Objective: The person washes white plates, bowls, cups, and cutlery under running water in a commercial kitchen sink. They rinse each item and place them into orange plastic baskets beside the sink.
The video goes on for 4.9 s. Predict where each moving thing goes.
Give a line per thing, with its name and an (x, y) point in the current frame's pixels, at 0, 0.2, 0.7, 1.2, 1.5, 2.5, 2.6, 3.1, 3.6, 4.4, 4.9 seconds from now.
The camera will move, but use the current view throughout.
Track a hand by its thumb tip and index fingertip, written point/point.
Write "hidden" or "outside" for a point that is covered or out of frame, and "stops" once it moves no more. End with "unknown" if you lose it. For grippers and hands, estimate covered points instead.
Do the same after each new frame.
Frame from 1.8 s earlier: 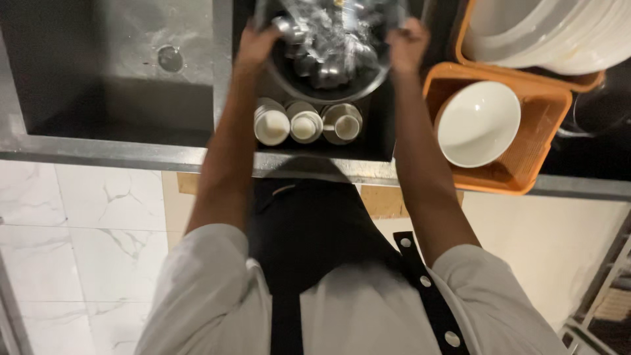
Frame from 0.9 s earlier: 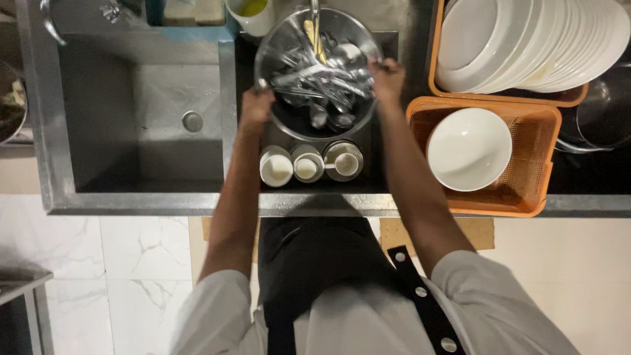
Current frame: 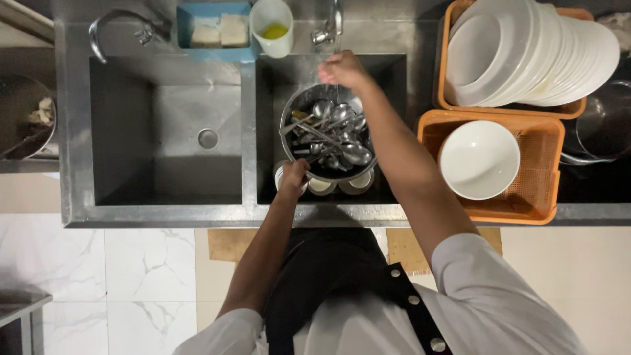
steel bowl of cutlery: (330, 133) (329, 133) (334, 140) (325, 128) (321, 123) (361, 134) (357, 138) (346, 125) (343, 106) (292, 141) (261, 136)
left hand: (305, 164)/(307, 167) (304, 163)/(307, 168) (301, 167)/(303, 171) (311, 166)/(310, 169) (316, 163)/(316, 167) (368, 89)/(361, 73) (363, 91)/(347, 81) (373, 71)/(363, 57) (304, 78)/(302, 74) (309, 136)/(284, 122) (271, 122)/(256, 116)
right hand: (323, 67)/(322, 71) (313, 82)/(317, 63) (334, 93)/(343, 84) (361, 40)/(355, 40) (349, 145)/(342, 152) (378, 177)/(378, 178) (378, 177)/(378, 179) (368, 167)/(367, 170) (371, 142)/(372, 145) (328, 162)/(332, 143) (282, 147)/(288, 111)

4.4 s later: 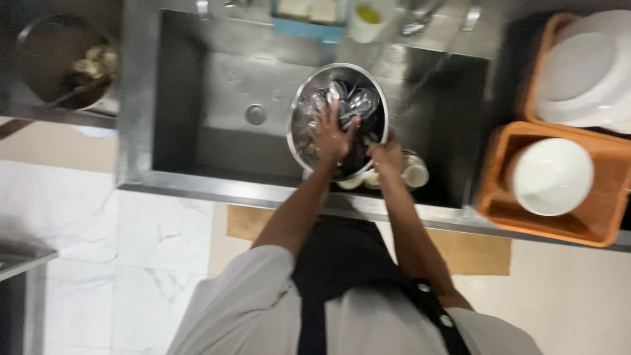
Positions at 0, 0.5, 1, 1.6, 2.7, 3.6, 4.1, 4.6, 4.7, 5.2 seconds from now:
steel bowl of cutlery: (338, 120) (313, 109) (285, 65) (376, 121) (115, 173) hidden hidden hidden hidden hidden
left hand: (358, 119)/(335, 99) (325, 97)/(309, 87) (292, 57)/(278, 43) (372, 140)/(362, 98) (143, 216)/(147, 215) unknown
right hand: (370, 149)/(377, 131) (335, 124)/(351, 89) (293, 90)/(310, 44) (403, 161)/(407, 160) (402, 48)/(386, 50) (396, 27)/(386, 29) (414, 15)/(404, 17) (454, 145)/(445, 138) (438, 154)/(432, 150) (375, 171)/(379, 164)

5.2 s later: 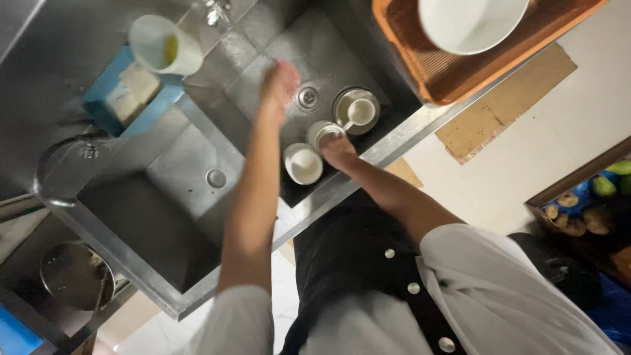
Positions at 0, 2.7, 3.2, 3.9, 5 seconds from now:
small white sauce dish: hidden hidden (311, 130) (222, 45) (229, 38)
left hand: (280, 57)/(285, 65) (298, 134)/(297, 132) (319, 141)/(304, 122) (194, 31)/(186, 21) (233, 43)/(224, 35)
right hand: (329, 152)/(326, 143) (225, 41)/(228, 55) (242, 39)/(240, 45) (225, 13)/(214, 23) (225, 18)/(225, 10)

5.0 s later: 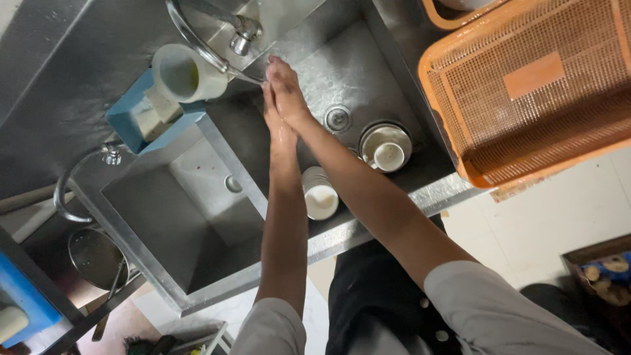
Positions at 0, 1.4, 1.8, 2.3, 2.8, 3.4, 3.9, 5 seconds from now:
small white sauce dish: (270, 84) (576, 68) (579, 37) stops
small white ramekin: hidden (364, 183) (308, 104) (283, 86) (287, 92) (290, 91) (584, 67) (594, 48)
small white sauce dish: hidden hidden (355, 183) (355, 183) (359, 185) (364, 189) (359, 192) (269, 82)
left hand: (274, 86)/(266, 74) (370, 192)/(368, 174) (322, 111)/(301, 94) (294, 96)/(289, 81) (359, 178)/(355, 171) (375, 185)/(377, 181) (364, 189)/(364, 186) (308, 149)/(292, 137)
right hand: (268, 67)/(270, 54) (579, 57)/(587, 54) (314, 93)/(303, 99) (293, 75)/(284, 82) (277, 88)/(282, 78) (282, 95)/(286, 79) (550, 73)/(593, 50) (266, 66)/(263, 71)

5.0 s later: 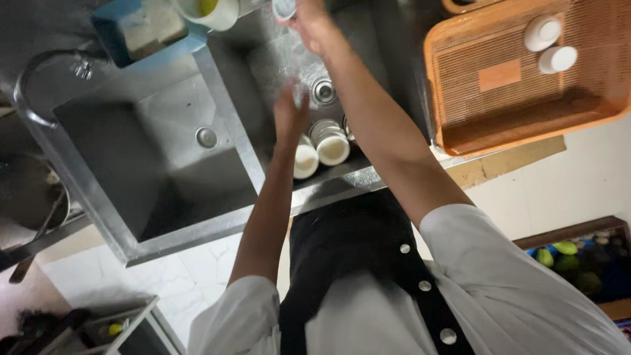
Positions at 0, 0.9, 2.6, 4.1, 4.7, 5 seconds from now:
small white sauce dish: (285, 8) (366, 89) hidden (541, 30) hidden hidden
small white bowl: (304, 161) (300, 118) (302, 9) (288, 8) (565, 25) (575, 29)
white mug with handle: (376, 126) (376, 126) (376, 126) (376, 126) (378, 118) (327, 62)
left hand: (307, 93)/(293, 78) (293, 122)/(293, 115) outside (301, 63)/(292, 47) (380, 125)/(373, 103) (316, 56)/(314, 58)
right hand: outside (360, 91)/(358, 75) (493, 63)/(544, 17) (273, 2)/(269, 3) (551, 20)/(599, 15) (553, 16)/(617, 10)

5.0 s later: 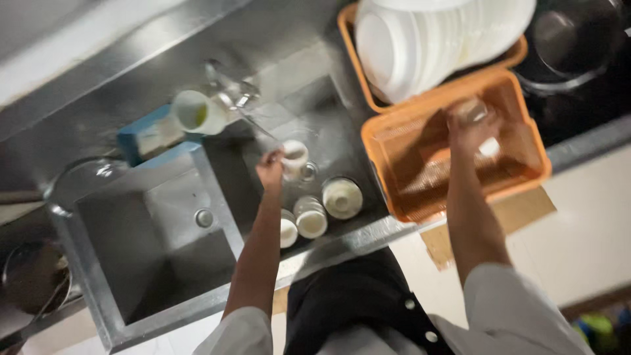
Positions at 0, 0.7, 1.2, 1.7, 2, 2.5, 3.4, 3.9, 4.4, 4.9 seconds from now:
white mug with handle: (293, 156) (247, 130) (264, 134) (259, 124) (272, 114) (270, 108) (434, 153) (424, 158) (424, 162) (421, 157)
small shallow white dish: (341, 199) (341, 199) (341, 199) (341, 199) (341, 199) (341, 199) (341, 199) (348, 183) (269, 123) (262, 118)
left hand: (281, 153)/(280, 154) (244, 133)/(227, 119) (240, 134)/(256, 130) (264, 124)/(248, 107) (267, 110)/(260, 102) (261, 99)/(247, 97) (325, 208)/(321, 198) (357, 193)/(354, 178) (283, 118)/(272, 116) (276, 116)/(268, 114)
right hand: (449, 109)/(489, 102) (246, 131)/(242, 130) (244, 149)/(253, 145) (266, 120)/(261, 122) (280, 118)/(273, 116) (269, 145)/(268, 128) (441, 173)/(429, 181) (428, 172)/(414, 190) (421, 173)/(422, 166) (342, 144)/(344, 135)

